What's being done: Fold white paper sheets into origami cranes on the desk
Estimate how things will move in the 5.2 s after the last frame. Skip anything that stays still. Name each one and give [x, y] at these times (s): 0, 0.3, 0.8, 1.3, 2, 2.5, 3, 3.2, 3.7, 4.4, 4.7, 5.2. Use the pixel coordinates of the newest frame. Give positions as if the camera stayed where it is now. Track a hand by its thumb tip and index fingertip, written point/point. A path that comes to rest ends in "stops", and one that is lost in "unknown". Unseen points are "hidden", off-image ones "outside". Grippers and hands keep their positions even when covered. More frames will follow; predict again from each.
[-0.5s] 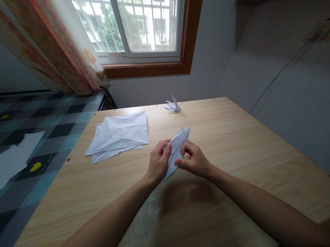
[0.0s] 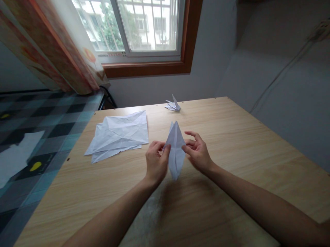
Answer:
white origami paper: [175, 149] [173, 148] [171, 141] [175, 150] [177, 149] [177, 147] [177, 148] [177, 145] [175, 149] [176, 146] [172, 141] [169, 142]
left hand: [169, 145]/[170, 149] [171, 146]/[170, 146] [168, 144]/[168, 141] [171, 144]/[170, 145] [174, 149]/[168, 140] [174, 148]/[172, 148] [175, 148]/[176, 147] [179, 152]/[175, 143] [175, 152]/[176, 148] [172, 149]/[171, 142] [169, 144]/[165, 140] [168, 147]/[162, 141]
right hand: [181, 147]/[185, 136] [178, 154]/[180, 146] [175, 162]/[170, 162] [180, 149]/[184, 139] [182, 148]/[182, 146] [180, 148]/[182, 148] [181, 152]/[175, 151] [179, 153]/[176, 151] [183, 157]/[182, 134] [181, 150]/[186, 135] [180, 152]/[187, 139] [178, 150]/[177, 151]

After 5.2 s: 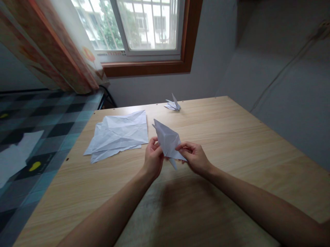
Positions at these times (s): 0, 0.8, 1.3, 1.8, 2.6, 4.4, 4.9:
white origami paper: [169, 141] [169, 142] [171, 145] [170, 142] [170, 145] [173, 147] [175, 144]
left hand: [168, 147]/[162, 141] [169, 145]/[153, 130] [167, 147]/[167, 144] [173, 148]/[163, 133] [166, 141]/[161, 132] [171, 143]/[169, 137] unknown
right hand: [177, 150]/[177, 151] [179, 152]/[181, 139] [179, 149]/[181, 141] [178, 150]/[182, 141] [180, 150]/[178, 149] [182, 161]/[178, 155] [182, 153]/[183, 156]

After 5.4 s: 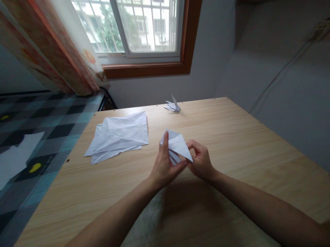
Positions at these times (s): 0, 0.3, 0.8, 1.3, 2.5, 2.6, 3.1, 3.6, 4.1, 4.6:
white origami paper: [176, 145] [176, 144] [178, 138] [188, 143] [192, 151] [191, 151] [186, 147] [186, 146] [117, 123] [122, 131]
left hand: [183, 160]/[165, 131] [167, 153]/[161, 131] [164, 145]/[160, 138] [165, 145]/[165, 145] [172, 156]/[179, 154] [174, 157]/[179, 151] [186, 171]/[181, 147] [178, 163]/[178, 166] [102, 130]/[102, 132] [124, 121]/[116, 116]
right hand: [182, 152]/[186, 156] [188, 147]/[190, 152] [196, 135]/[197, 140] [206, 125]/[207, 128] [206, 131]/[202, 133] [198, 140]/[195, 143] [191, 145]/[191, 131] [198, 132]/[193, 132] [200, 129]/[196, 131] [197, 131]/[196, 130]

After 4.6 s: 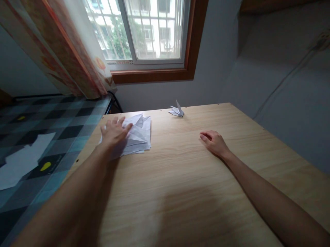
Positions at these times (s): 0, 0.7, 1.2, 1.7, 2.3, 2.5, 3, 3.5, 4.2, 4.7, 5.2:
white paper crane: [177, 111] [177, 111] [172, 114] [183, 141] [177, 141] [176, 142] [179, 142] [176, 144] [180, 151] [180, 151] [183, 154]
right hand: [201, 136]/[199, 135] [170, 123]/[173, 111] [168, 121]/[172, 116] [189, 146]/[185, 144] [181, 148]/[183, 147] [179, 152]/[183, 147] [179, 152]/[186, 148] [182, 150]/[184, 148] [182, 149]/[185, 148] [180, 153]/[184, 152] [179, 155]/[183, 155]

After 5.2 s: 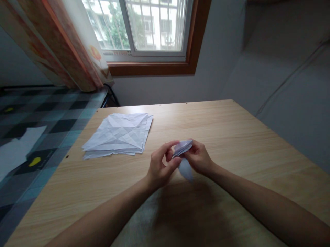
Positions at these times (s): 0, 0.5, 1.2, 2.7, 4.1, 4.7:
white paper crane: [183, 152] [182, 153] [186, 162] [179, 151] [182, 150] [180, 149]
left hand: [180, 157]/[179, 145] [175, 150]/[174, 149] [181, 158]/[179, 157] [177, 150]/[171, 146] [182, 156]/[178, 155] [181, 154]/[177, 145]
right hand: [179, 153]/[182, 152] [178, 155]/[180, 153] [177, 162]/[181, 157] [179, 150]/[184, 149] [182, 146]/[181, 145] [181, 149]/[183, 144]

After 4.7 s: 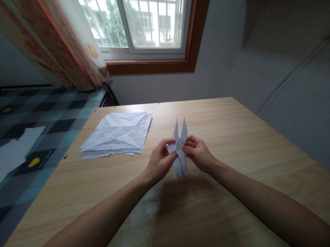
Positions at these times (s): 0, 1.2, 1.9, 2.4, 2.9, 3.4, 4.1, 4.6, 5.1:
white paper crane: [179, 148] [177, 149] [174, 148] [177, 150] [176, 147] [175, 146] [177, 148] [179, 158] [175, 154]
left hand: [180, 154]/[176, 145] [180, 151]/[172, 146] [176, 151]/[172, 147] [180, 152]/[174, 149] [175, 148]/[170, 144] [179, 150]/[169, 141] [177, 149]/[170, 140] [180, 152]/[178, 146] [172, 143]/[166, 145]
right hand: [181, 148]/[182, 143] [176, 152]/[179, 143] [181, 156]/[176, 152] [181, 149]/[179, 144] [184, 144]/[184, 142] [182, 146]/[180, 144] [181, 145]/[188, 136] [186, 139]/[189, 143] [183, 148]/[185, 137]

